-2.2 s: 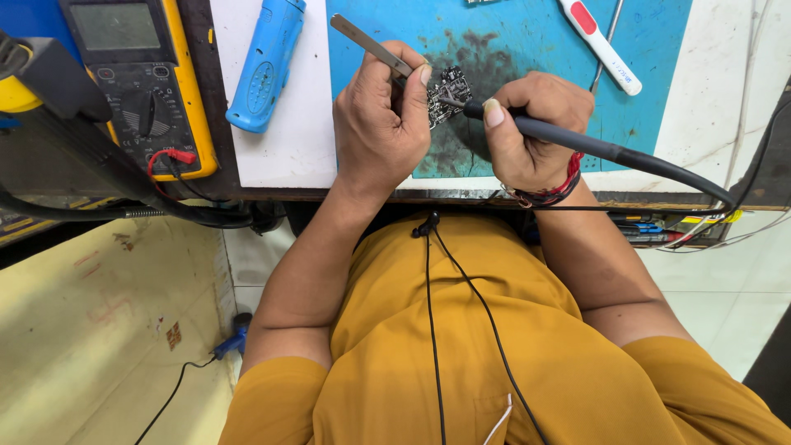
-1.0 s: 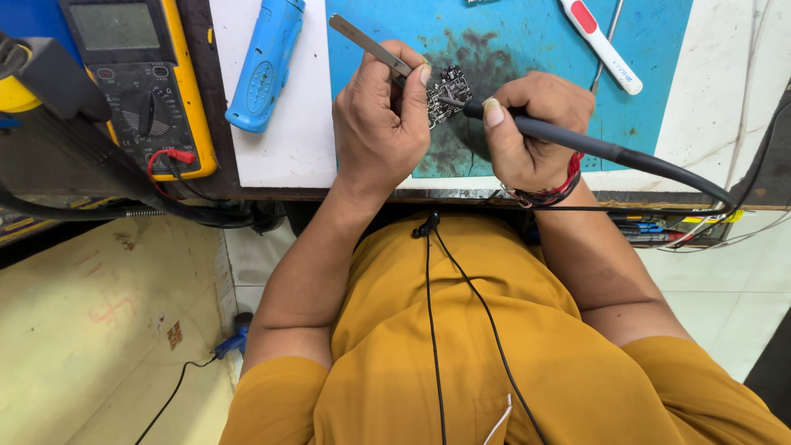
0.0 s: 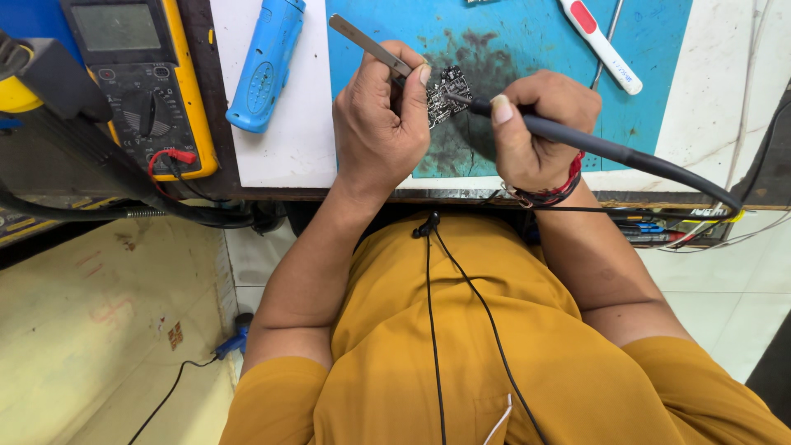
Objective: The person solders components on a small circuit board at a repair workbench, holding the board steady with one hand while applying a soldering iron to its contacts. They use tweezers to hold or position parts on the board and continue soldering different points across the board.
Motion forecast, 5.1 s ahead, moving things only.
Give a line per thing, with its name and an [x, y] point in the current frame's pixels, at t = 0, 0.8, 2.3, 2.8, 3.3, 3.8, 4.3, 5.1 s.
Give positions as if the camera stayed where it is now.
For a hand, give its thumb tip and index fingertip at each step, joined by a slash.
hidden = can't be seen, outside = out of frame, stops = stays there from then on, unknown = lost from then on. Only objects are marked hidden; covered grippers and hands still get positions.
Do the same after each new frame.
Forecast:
metal tweezers: [379, 52] [362, 77] [378, 80] stops
dark grey soldering iron: [557, 131] [563, 115] [551, 131] stops
left hand: [422, 65]/[416, 68] [414, 82]/[405, 77] [423, 87]/[416, 86] stops
right hand: [502, 96]/[509, 105] [507, 88]/[509, 81] [491, 102]/[498, 112] [490, 102]/[497, 110] stops

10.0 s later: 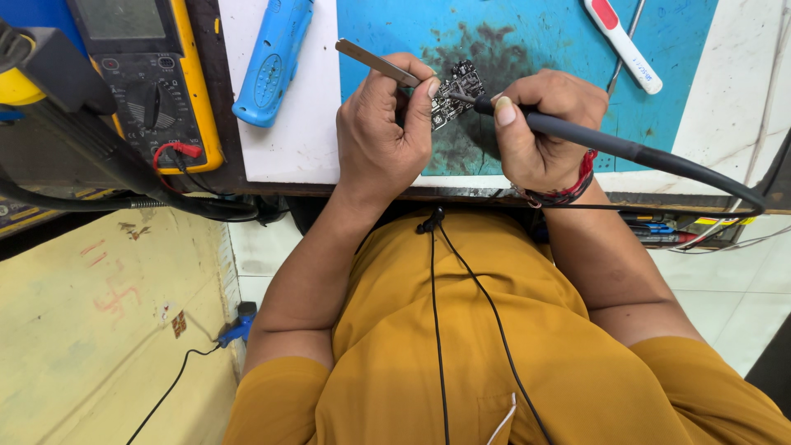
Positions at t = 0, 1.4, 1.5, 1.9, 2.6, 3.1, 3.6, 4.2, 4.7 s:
metal tweezers: [386, 67] [386, 68] [385, 68] [382, 68] [369, 65] [374, 70] [382, 73] stops
dark grey soldering iron: [561, 129] [564, 128] [563, 128] [513, 131] [526, 109] [555, 135] stops
right hand: [501, 96]/[509, 104] [507, 95]/[514, 106] [507, 95]/[514, 105] [474, 90]/[478, 68] [487, 78]/[519, 40] [497, 103]/[502, 106] stops

